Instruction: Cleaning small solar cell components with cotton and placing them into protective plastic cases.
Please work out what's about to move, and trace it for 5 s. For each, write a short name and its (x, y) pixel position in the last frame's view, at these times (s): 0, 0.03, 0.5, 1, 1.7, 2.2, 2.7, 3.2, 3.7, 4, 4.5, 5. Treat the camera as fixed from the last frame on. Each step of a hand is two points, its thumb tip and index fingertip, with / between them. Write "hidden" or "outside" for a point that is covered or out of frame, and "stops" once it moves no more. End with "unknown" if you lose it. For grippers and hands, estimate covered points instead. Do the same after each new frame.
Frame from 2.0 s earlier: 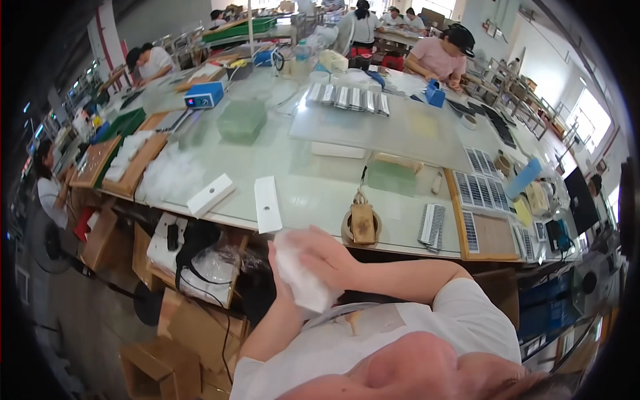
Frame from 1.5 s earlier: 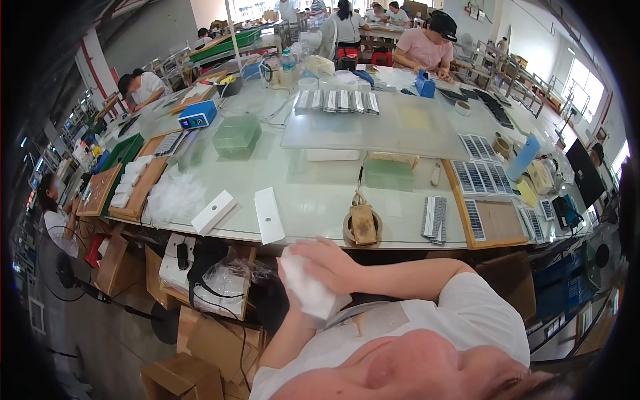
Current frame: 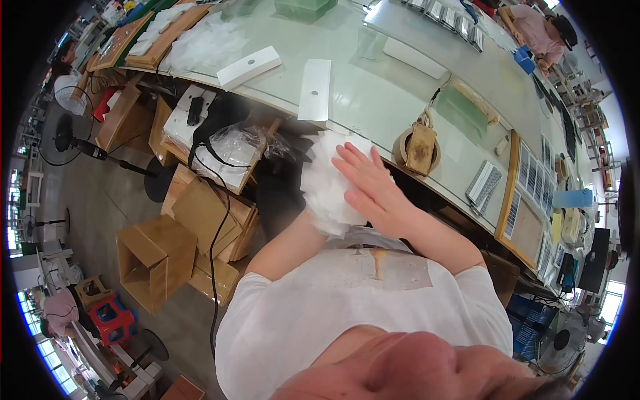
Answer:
stack of white translucent film sheets: (330, 183) (330, 182) (342, 203) (346, 200) (328, 201) (358, 184) (351, 176) (327, 175) (329, 192) (333, 202) (334, 193) (337, 193)
left hand: (328, 166)/(349, 142) (331, 167)/(351, 144) (379, 207)/(387, 185) (361, 174)/(373, 173) (353, 176)/(367, 161) (367, 195)/(326, 145) (356, 197)/(301, 150) (320, 172)/(336, 162) (333, 170)/(355, 166) (329, 173)/(358, 172) (312, 159)/(355, 162) (279, 168)/(337, 155)
right hand: (354, 191)/(339, 156) (354, 200)/(340, 164) (356, 227)/(355, 210) (351, 191)/(362, 185) (343, 210)/(334, 180) (368, 162)/(342, 154) (369, 154)/(340, 151) (354, 155)/(341, 151) (349, 195)/(351, 183) (352, 191)/(359, 181) (349, 216)/(350, 173) (354, 202)/(381, 152)

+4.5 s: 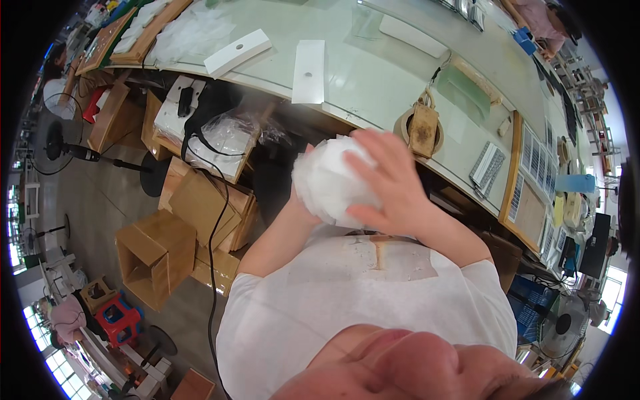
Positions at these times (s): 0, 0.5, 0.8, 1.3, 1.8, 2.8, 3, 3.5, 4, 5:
stack of white translucent film sheets: (333, 182) (337, 182) (356, 178) (425, 98) (409, 71) (402, 65) stops
clear glass plate: hidden hidden hidden hidden hidden (472, 91) (467, 90) (421, 142) (426, 149) hidden
translucent film sheet: hidden hidden hidden hidden hidden hidden hidden (377, 22) (447, 90) (442, 117)
left hand: (307, 146)/(353, 146) (272, 157)/(334, 141) (283, 147)/(343, 147) (378, 101)/(385, 82) (388, 62)/(383, 60) (383, 61)/(375, 60) (380, 59)/(373, 62) (341, 21)/(352, 23) (396, 89)/(403, 95) (417, 112)/(403, 110)
right hand: (350, 205)/(348, 160) (354, 190)/(379, 135) (368, 187)/(360, 162) (438, 139)/(437, 107) (470, 167)/(469, 147) (487, 108)/(485, 105) (484, 106)/(482, 105) (429, 159)/(432, 156) (431, 121)/(426, 111) (420, 154)/(430, 157)

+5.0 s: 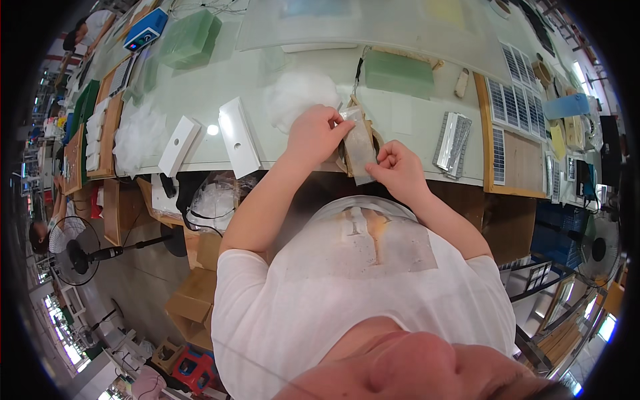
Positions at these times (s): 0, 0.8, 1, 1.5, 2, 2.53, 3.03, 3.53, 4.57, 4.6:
small solar cell strip: hidden hidden (453, 143) (450, 142) (450, 135) (367, 154) (358, 146) stops
left hand: (351, 125)/(338, 128) (350, 128)/(336, 129) (351, 126)/(337, 129) (356, 185)/(353, 168) (352, 188)/(358, 181) stops
right hand: (370, 167)/(381, 164) (367, 171)/(379, 167) (369, 170)/(379, 167) (447, 132)/(459, 106) (458, 123)/(464, 107) (369, 130)/(363, 115) (355, 121)/(351, 112) (355, 121)/(352, 112) (372, 113)/(363, 109) (372, 113)/(363, 109)

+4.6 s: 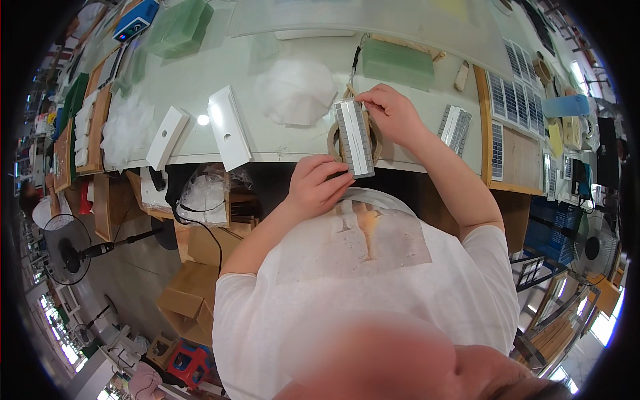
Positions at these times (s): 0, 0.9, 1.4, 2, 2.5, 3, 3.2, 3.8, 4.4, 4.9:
white backing sheet with hole: (229, 128) (229, 128) (229, 128) (228, 127) (294, 109) (355, 134) (355, 136) (354, 138) hidden hidden
left hand: (346, 182)/(349, 176) (346, 182)/(348, 177) (346, 187)/(347, 179) (233, 168)/(225, 157) (309, 161)/(310, 152) (346, 132)/(338, 135) (347, 135)/(335, 139) (346, 134)/(338, 128) (323, 144)/(316, 129) (308, 148)/(312, 149)
right hand: (369, 104)/(359, 100) (370, 105)/(360, 102) (372, 104)/(361, 98) (386, 107)/(377, 101) (363, 144)/(350, 139) (370, 164)/(371, 143) (370, 168)/(376, 147) (369, 173)/(373, 154) (383, 149)/(390, 131) (394, 147)/(392, 134)

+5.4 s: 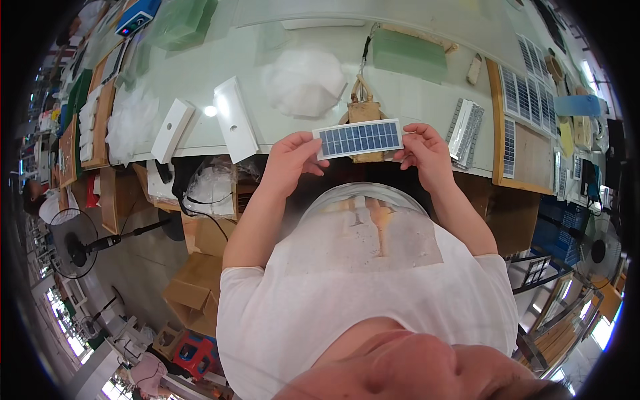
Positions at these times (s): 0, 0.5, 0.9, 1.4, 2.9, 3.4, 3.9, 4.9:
small solar cell strip: (359, 138) (358, 138) (357, 139) (357, 141) (357, 137) (357, 137) (358, 138) (523, 159)
left hand: (317, 140)/(321, 140) (317, 142)/(321, 141) (318, 148)/(320, 143) (315, 147)/(321, 142) (319, 151)/(320, 135) (319, 151)/(320, 135) (322, 150)/(321, 135) (359, 144)/(355, 138)
right hand: (404, 140)/(404, 129) (400, 136)/(403, 126) (400, 136)/(402, 125) (401, 138)/(402, 123) (403, 139)/(404, 126) (403, 139)/(405, 126) (405, 136)/(407, 124) (517, 183)/(519, 180)

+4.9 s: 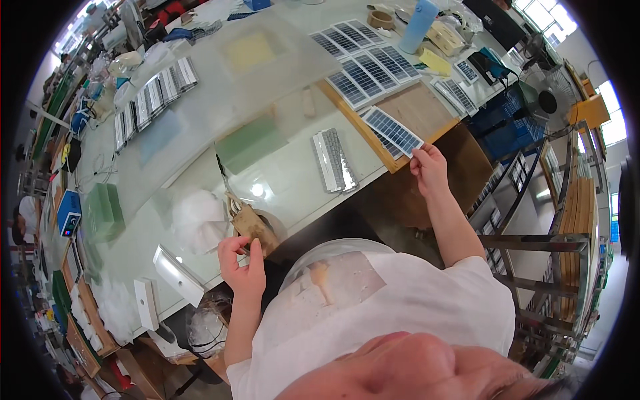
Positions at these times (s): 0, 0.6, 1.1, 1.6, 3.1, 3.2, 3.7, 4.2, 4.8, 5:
small solar cell strip: (393, 131) (378, 130) (343, 148) stops
clear glass plate: hidden hidden hidden (242, 142) (271, 253) (271, 253) hidden hidden hidden hidden
left hand: (255, 243)/(248, 243) (241, 264)/(234, 262) (237, 275)/(231, 275) (214, 250)/(205, 243) (240, 221)/(241, 224) (244, 223)/(243, 226) (250, 229)/(246, 232) (250, 228)/(239, 227) (276, 265)/(271, 260) (276, 262)/(272, 257)
right hand: (413, 149)/(415, 145) (398, 145)/(399, 136) (311, 135)/(307, 120) (268, 122)/(264, 119) (277, 233)/(280, 222) (280, 235)/(284, 224) (282, 241)/(287, 232) (284, 240)/(288, 230) (329, 152)/(324, 127) (328, 139)/(322, 124)

